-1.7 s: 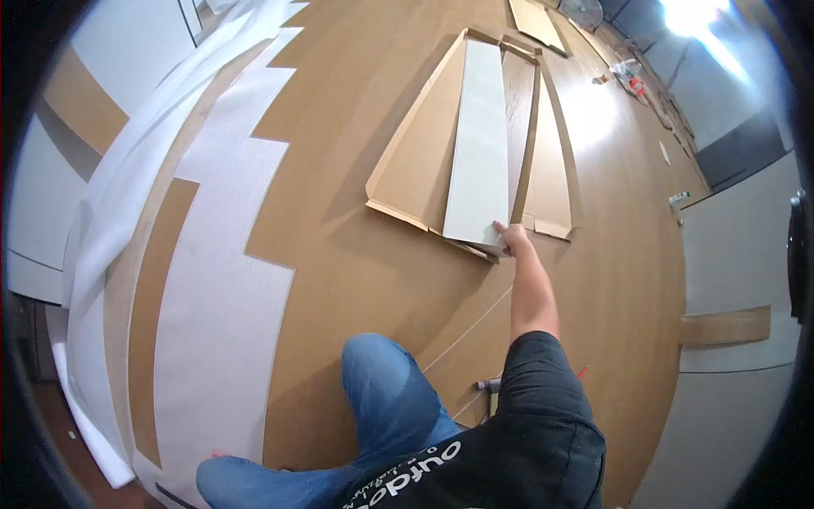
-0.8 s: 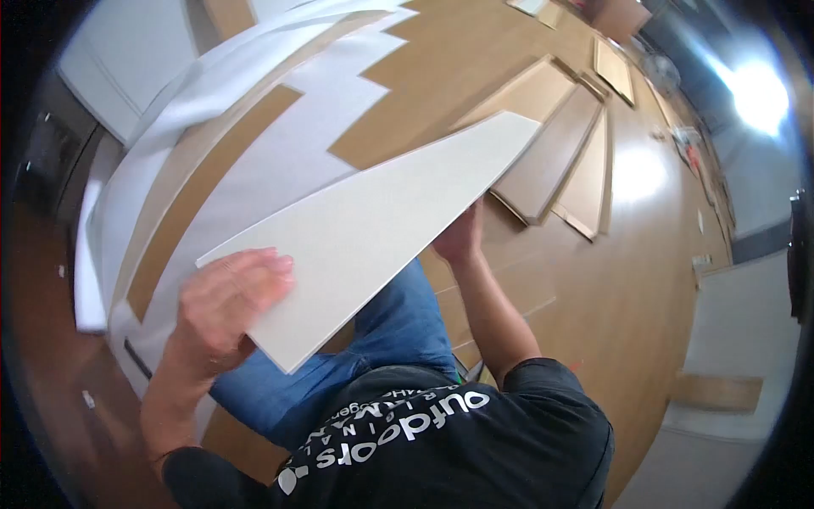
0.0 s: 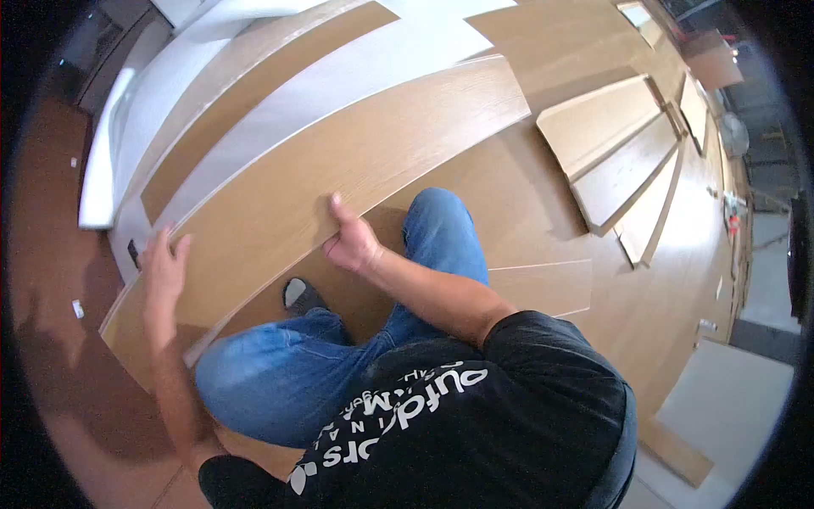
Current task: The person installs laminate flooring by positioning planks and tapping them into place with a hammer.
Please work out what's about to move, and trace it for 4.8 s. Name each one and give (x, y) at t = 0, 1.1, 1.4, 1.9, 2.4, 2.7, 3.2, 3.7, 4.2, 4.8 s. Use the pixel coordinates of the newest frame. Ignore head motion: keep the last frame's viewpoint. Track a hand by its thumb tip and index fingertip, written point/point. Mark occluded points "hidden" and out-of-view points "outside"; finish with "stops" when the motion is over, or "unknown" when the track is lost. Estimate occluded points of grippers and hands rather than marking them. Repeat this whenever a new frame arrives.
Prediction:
oak laminate plank with pale backing: (312, 185) (317, 196) (327, 198) (320, 199) (327, 191) (336, 189) (301, 208) (290, 222) (301, 205) (324, 173)
left hand: (187, 238)/(172, 226) (212, 250)/(208, 263) (216, 250)/(213, 268) (211, 256)/(206, 274) (210, 250)/(206, 270) (216, 248)/(217, 270) (219, 253)/(219, 271) (237, 235)/(238, 245) (240, 228)/(245, 237) (226, 245)/(222, 237)
right hand: (337, 195)/(317, 193) (385, 173)/(383, 187) (391, 178)/(391, 191) (384, 176)/(382, 192) (394, 174)/(391, 191) (387, 182)/(390, 202) (386, 182)/(391, 195) (399, 166)/(405, 179) (403, 163)/(406, 166) (509, 335)/(522, 335)

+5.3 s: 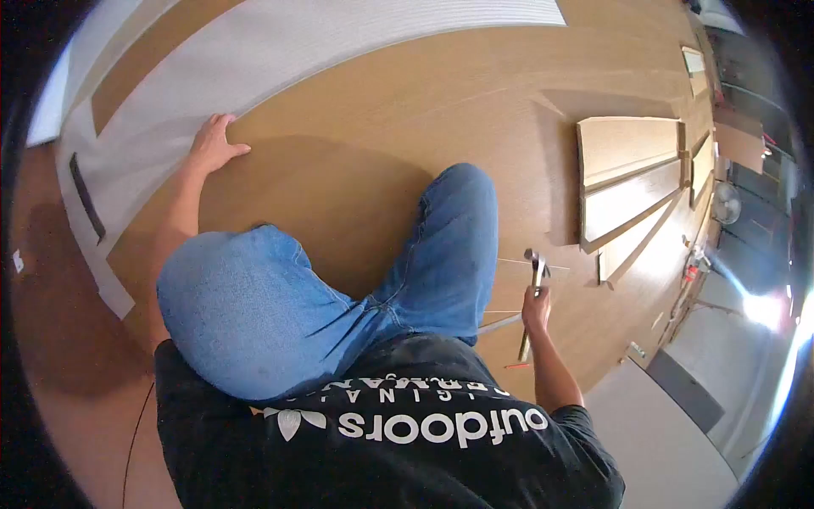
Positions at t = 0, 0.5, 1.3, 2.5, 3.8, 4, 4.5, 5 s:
claw hammer with yellow-green handle: (534, 290) (450, 7) hidden hidden (541, 170) stops
left hand: (242, 150)/(228, 119) (265, 161)/(252, 121) (267, 162)/(254, 125) (267, 160)/(261, 118) (176, 220)/(167, 216) (172, 205)/(166, 206) (166, 231)/(161, 225) (221, 256)/(206, 246)
right hand: (529, 286)/(535, 290) (477, 15)/(473, 5) (491, 5)/outside (504, 8)/(493, 2) (532, 172)/(543, 174) (528, 150)/(541, 148) (491, 167)/(499, 151) (518, 198)/(538, 202)

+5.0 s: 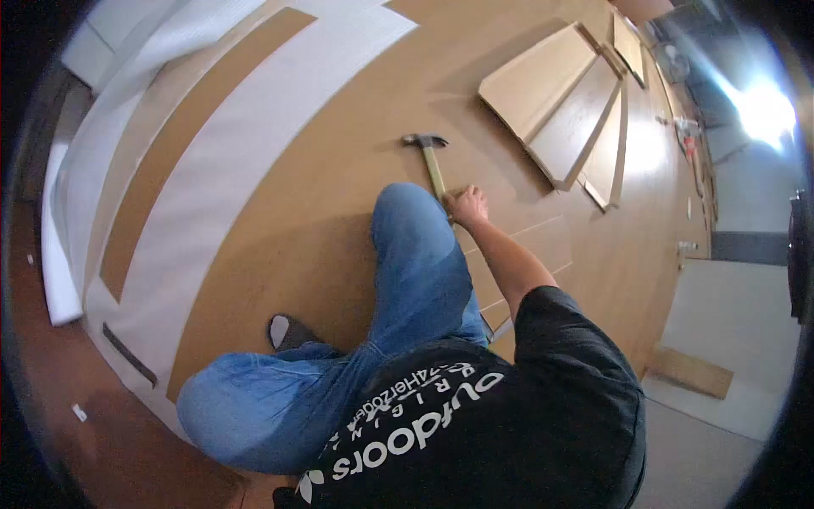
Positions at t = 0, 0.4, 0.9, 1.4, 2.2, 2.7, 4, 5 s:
oak laminate plank with pale backing: (579, 121) (579, 121) (569, 125) (561, 120) (551, 104) (444, 136) (328, 77) (330, 71)
claw hammer with yellow-green handle: (432, 165) (436, 159) (504, 165) stops
left hand: (241, 368)/(227, 366) (217, 298)/(230, 286) (247, 226)/(263, 220) (357, 178)/(367, 194) (364, 139)/(364, 134) (373, 105)/(355, 125) (208, 174)/(199, 196) (199, 178)/(193, 199)
right hand: (447, 197)/(470, 189) (435, 195)/(441, 182) (541, 162)/(554, 165) (524, 148)/(549, 169) (515, 141)/(513, 146) (444, 150)/(428, 152) (367, 80)/(366, 92) (365, 82)/(365, 95)

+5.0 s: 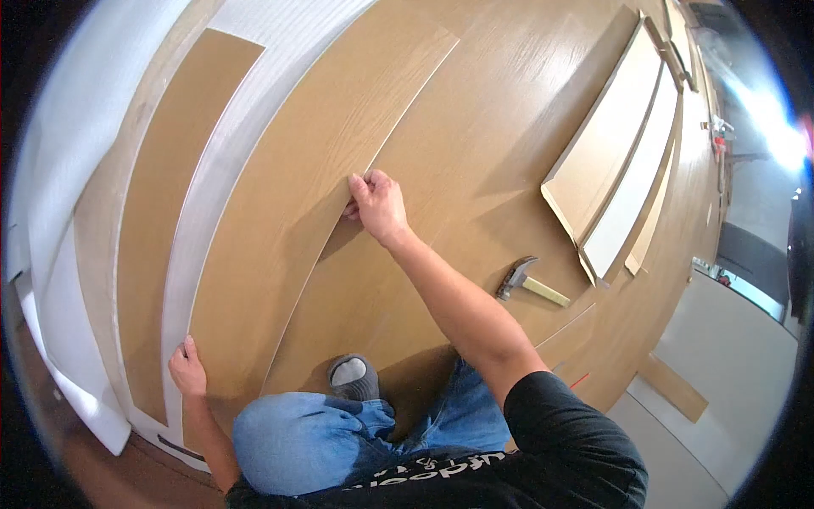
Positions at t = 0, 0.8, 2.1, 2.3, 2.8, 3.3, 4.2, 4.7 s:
oak laminate plank with pale backing: (293, 197) (310, 189) (298, 217) (288, 225) (267, 237) (274, 234) (336, 141) (336, 141)
claw hammer with yellow-green handle: (535, 286) (535, 286) hidden hidden hidden hidden hidden (556, 152)
left hand: (189, 338)/(192, 350) (199, 333)/(202, 346) (199, 315)/(202, 329) (200, 306)/(206, 321) (195, 308)/(207, 309) (203, 325)/(206, 326) (213, 298)/(182, 289) (252, 219)/(221, 198)
right hand: (353, 178)/(356, 193) (359, 181)/(369, 201) (356, 165)/(368, 181) (352, 160)/(367, 171) (351, 159)/(365, 171) (343, 174)/(349, 183) (523, 266)/(528, 251) (570, 161)/(572, 136)

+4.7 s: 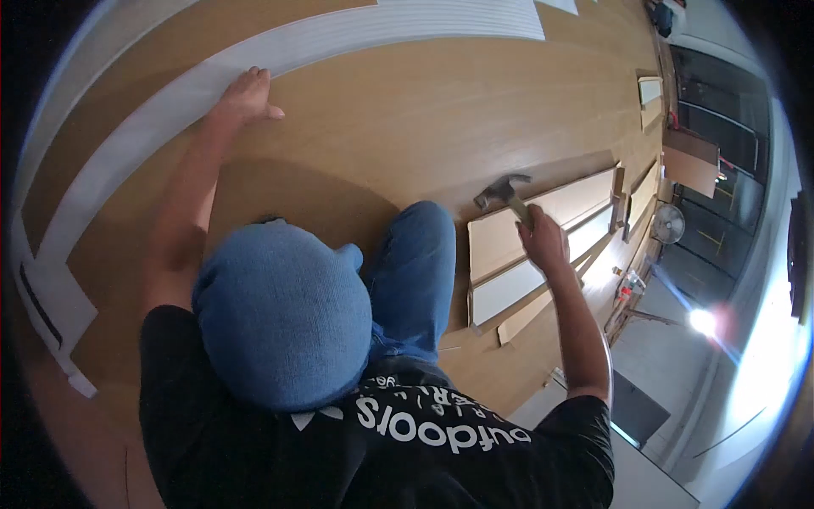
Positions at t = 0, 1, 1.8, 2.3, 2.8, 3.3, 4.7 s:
claw hammer with yellow-green handle: (520, 210) (443, 23) (448, 24) (451, 24) (493, 119) (493, 133) (482, 151)
left hand: (273, 113)/(262, 77) (276, 132)/(272, 82) (280, 131)/(276, 82) (282, 132)/(281, 80) (297, 106)/(282, 83) (131, 172)/(116, 179) (166, 188)/(142, 181)
right hand: (520, 224)/(530, 210) (476, 10)/(469, 10) (485, 5)/(477, 4) (488, 15)/(483, 10) (495, 131)/(502, 128) (489, 144)/(504, 142) (322, 37)/(348, 5)

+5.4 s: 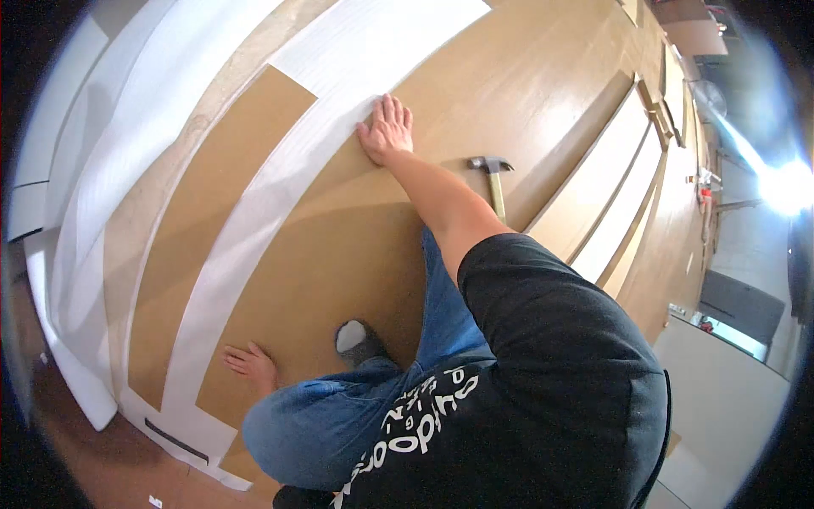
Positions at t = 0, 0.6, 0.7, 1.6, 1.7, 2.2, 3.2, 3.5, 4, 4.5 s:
oak laminate plank with pale backing: (626, 204) (626, 204) (626, 204) (662, 256) (667, 274) (623, 244) (532, 211) (536, 198) (431, 152) (401, 139)
oak laminate plank: (197, 204) (197, 204) (197, 204) (197, 204) (197, 204) (197, 204) (225, 289) (230, 273) (257, 241) (257, 241)
long opened cardboard flooring box: (595, 178) (620, 216) (613, 219) (656, 197) stops
left hand: (249, 342)/(224, 347) (329, 318)/(322, 309) (325, 321)/(319, 309) (331, 269)/(326, 251) (343, 267)/(338, 250) (543, 243)/(527, 211) (271, 261)/(240, 242) (296, 231)/(270, 219) (294, 270)/(288, 290) (261, 259)/(254, 282)
right hand: (360, 124)/(381, 100) (505, 270)/(527, 250) (516, 256)/(523, 248) (603, 282)/(600, 284) (615, 293)/(611, 290) (557, 266)/(547, 268) (607, 202)/(595, 196) (577, 190)/(563, 186) (455, 165)/(440, 166) (425, 158)/(418, 167)

